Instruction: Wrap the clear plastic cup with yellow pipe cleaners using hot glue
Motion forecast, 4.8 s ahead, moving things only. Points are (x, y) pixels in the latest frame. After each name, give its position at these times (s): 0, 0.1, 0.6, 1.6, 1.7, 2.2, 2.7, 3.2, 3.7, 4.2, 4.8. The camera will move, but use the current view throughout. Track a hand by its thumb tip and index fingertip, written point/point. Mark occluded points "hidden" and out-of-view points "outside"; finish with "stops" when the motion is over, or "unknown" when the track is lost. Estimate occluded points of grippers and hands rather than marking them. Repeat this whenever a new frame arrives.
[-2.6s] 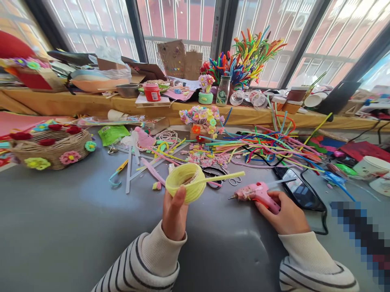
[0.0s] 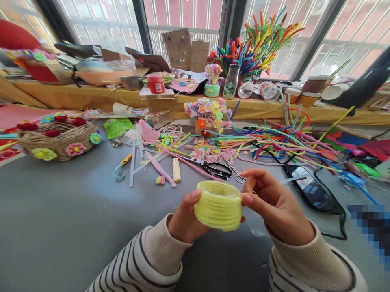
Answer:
plastic cup wrapped in yellow pipe cleaners: (218, 205) (218, 201) (217, 191) (203, 183) (198, 180) (199, 182) (208, 185) stops
pink hot glue gun: (245, 192) (245, 192) (245, 192) (245, 192) (261, 194) (263, 186) (275, 182) stops
left hand: (202, 188)/(235, 190) (202, 182)/(231, 187) (211, 186)/(224, 181) (200, 180)/(209, 167) (196, 178)/(204, 165) (201, 188)/(204, 168) (214, 198)/(205, 171) stops
right hand: (245, 193)/(244, 178) (243, 191)/(244, 175) (237, 190)/(241, 178) (270, 182)/(271, 180) (265, 193)/(274, 192) (262, 191)/(272, 192) (264, 189)/(278, 201) (263, 193)/(276, 201) (265, 194)/(279, 206) (266, 193)/(280, 206) (270, 192)/(283, 206)

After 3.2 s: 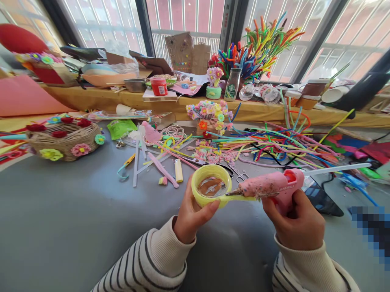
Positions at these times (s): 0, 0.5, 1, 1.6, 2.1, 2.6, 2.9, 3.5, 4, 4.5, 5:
pink hot glue gun: (275, 186) (276, 186) (277, 185) (278, 183) (278, 181) (278, 180) (277, 179) (279, 178) (285, 179) (262, 200) (262, 200)
left hand: (219, 199)/(209, 173) (218, 197)/(208, 173) (218, 198)/(207, 173) (217, 198)/(207, 173) (218, 199)/(207, 173) (218, 201)/(208, 174) (218, 201)/(208, 174) (220, 204)/(210, 174) (202, 186)/(210, 172) (208, 186)/(211, 171) (215, 195)/(214, 174)
right hand: (264, 193)/(277, 201) (266, 195)/(280, 206) (267, 194)/(281, 207) (271, 193)/(284, 207) (271, 192)/(286, 210) (271, 190)/(286, 206) (272, 189)/(288, 208) (273, 188)/(290, 208) (274, 189)/(291, 203) (270, 201)/(278, 194) (247, 193)/(246, 197)

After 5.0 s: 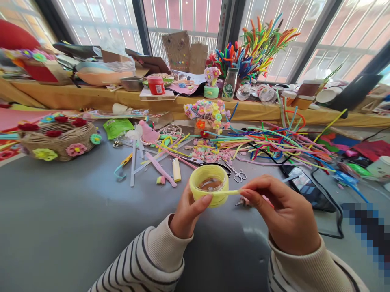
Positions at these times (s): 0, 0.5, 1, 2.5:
plastic cup wrapped in yellow pipe cleaners: (209, 186) (213, 192) (219, 201) (232, 232)
left hand: (213, 193)/(211, 172) (211, 198)/(220, 174) (209, 205)/(232, 183) (216, 237)/(257, 215)
right hand: (244, 190)/(243, 195) (242, 185)/(243, 191) (241, 195)/(246, 194) (254, 255)/(250, 244)

